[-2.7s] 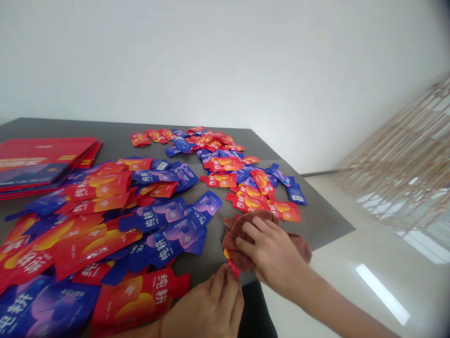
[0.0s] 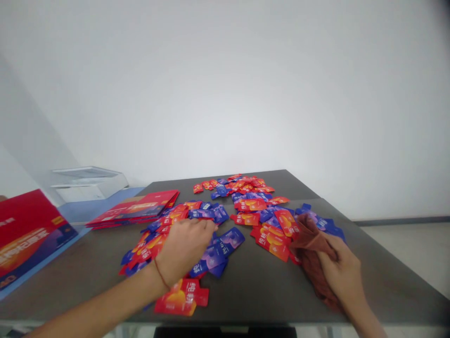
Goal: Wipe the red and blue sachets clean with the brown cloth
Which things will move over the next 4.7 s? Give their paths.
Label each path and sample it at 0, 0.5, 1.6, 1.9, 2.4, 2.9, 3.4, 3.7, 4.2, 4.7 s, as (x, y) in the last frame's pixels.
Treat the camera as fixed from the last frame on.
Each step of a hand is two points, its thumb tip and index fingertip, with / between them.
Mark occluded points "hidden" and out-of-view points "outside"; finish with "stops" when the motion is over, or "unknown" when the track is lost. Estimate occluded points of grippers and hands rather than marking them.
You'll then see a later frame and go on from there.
brown cloth: (314, 255) (318, 257) (323, 258) (323, 257) (321, 257) (320, 257) (320, 257) (320, 257) (320, 257) (316, 257)
red sachet: hidden hidden (180, 218) (180, 218) (180, 215) (176, 212) (172, 210) stops
left hand: (204, 231)/(207, 234) (182, 220)/(191, 219) (187, 210)/(187, 202) (189, 210)/(188, 202) (187, 202)/(185, 197) (191, 203)/(189, 198) (189, 203)/(187, 198) (180, 199)/(178, 196) (194, 203)/(193, 198) (226, 211)/(225, 205)
right hand: (317, 246)/(314, 235) (322, 248)/(319, 238) (327, 250)/(324, 239) (328, 251)/(325, 239) (326, 249)/(324, 239) (326, 250)/(324, 238) (326, 250)/(323, 238) (326, 249)/(323, 238) (325, 250)/(322, 239) (320, 246)/(316, 237)

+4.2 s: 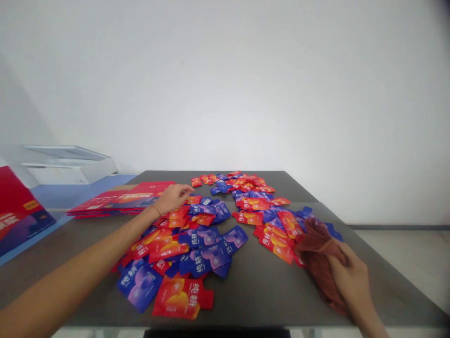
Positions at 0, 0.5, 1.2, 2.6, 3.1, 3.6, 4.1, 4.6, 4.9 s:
red sachet: hidden hidden hidden hidden (264, 226) (260, 265) (259, 271) (264, 276) (263, 276)
left hand: (194, 197)/(193, 192) (227, 208)/(226, 201) (231, 192)/(229, 185) (237, 183)/(234, 177) (259, 215)/(255, 211) (258, 258)/(254, 261) (250, 299)/(248, 274) (245, 294)/(241, 288) (247, 322)/(252, 307)

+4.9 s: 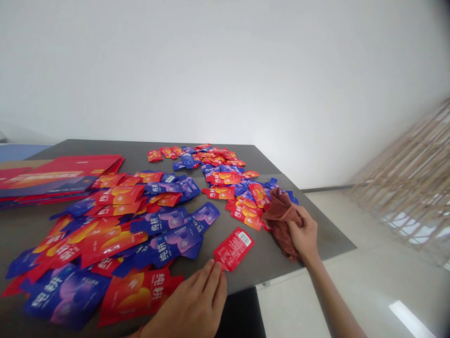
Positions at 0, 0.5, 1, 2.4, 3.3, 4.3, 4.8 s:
brown cloth: (282, 220) (281, 219) (282, 215) (253, 232) (249, 253) (277, 210) (270, 210)
red sachet: (233, 249) (236, 250) (236, 251) (232, 258) hidden (237, 251) (237, 250)
left hand: (219, 296)/(224, 279) (224, 314)/(232, 292) (216, 312)/(227, 286) (216, 320)/(228, 289) (215, 320)/(227, 290) (215, 319)/(227, 287) (212, 317)/(226, 286)
right hand: (287, 216)/(284, 207) (280, 217)/(282, 206) (288, 219)/(283, 205) (245, 245)/(240, 241) (231, 274)/(229, 266) (281, 209)/(275, 197) (274, 216)/(271, 203)

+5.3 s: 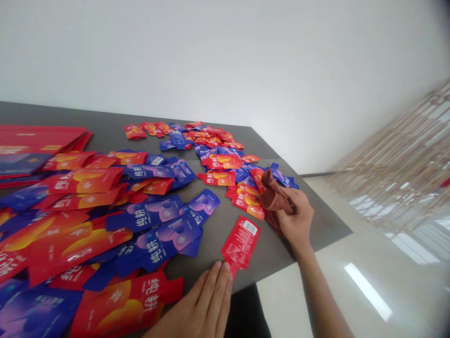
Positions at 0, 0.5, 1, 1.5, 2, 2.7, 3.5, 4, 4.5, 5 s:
red sachet: (241, 242) (241, 243) (241, 242) (241, 242) (241, 242) (241, 241) (240, 242) (240, 243) (235, 238) (229, 239)
left hand: (217, 320)/(231, 283) (219, 321)/(232, 281) (217, 318)/(231, 282) (217, 318)/(230, 282) (221, 320)/(232, 282) (223, 321)/(233, 283) (239, 306)/(245, 269) (223, 298)/(249, 265) (217, 269)/(235, 254) (204, 268)/(219, 266)

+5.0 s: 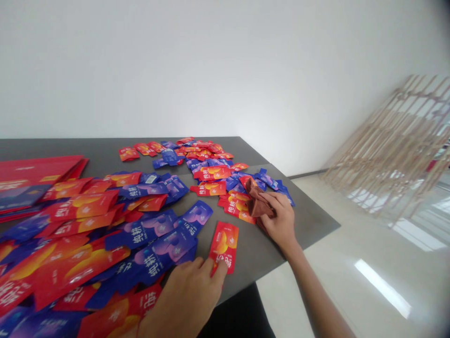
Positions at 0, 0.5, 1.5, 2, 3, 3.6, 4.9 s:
brown cloth: (259, 202) (259, 201) (252, 220) (245, 243) (246, 251) (247, 233) (252, 200)
red sachet: (224, 247) (224, 247) (224, 249) (217, 271) (224, 231) (219, 262) (224, 251)
left hand: (202, 277)/(216, 274) (220, 319)/(225, 293) (219, 315)/(225, 293) (223, 322)/(225, 299) (224, 317)/(226, 297) (220, 313)/(224, 296) (218, 313)/(224, 294)
right hand: (264, 212)/(259, 196) (264, 212)/(259, 197) (261, 231)/(246, 217) (229, 274)/(225, 262) (223, 279)/(221, 267) (226, 251)/(225, 245) (254, 196)/(249, 187)

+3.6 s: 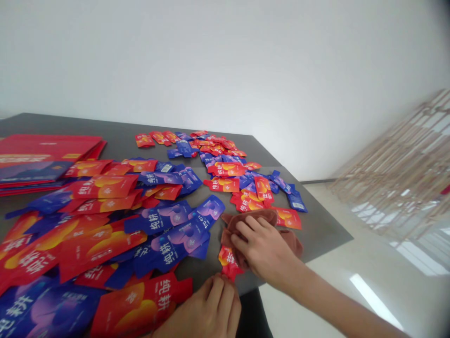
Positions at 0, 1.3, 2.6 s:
brown cloth: (259, 233) (266, 201) (265, 199)
red sachet: (230, 258) (236, 247) (235, 247)
right hand: (236, 248)/(235, 242) (268, 197)/(264, 187) (267, 197)/(263, 187)

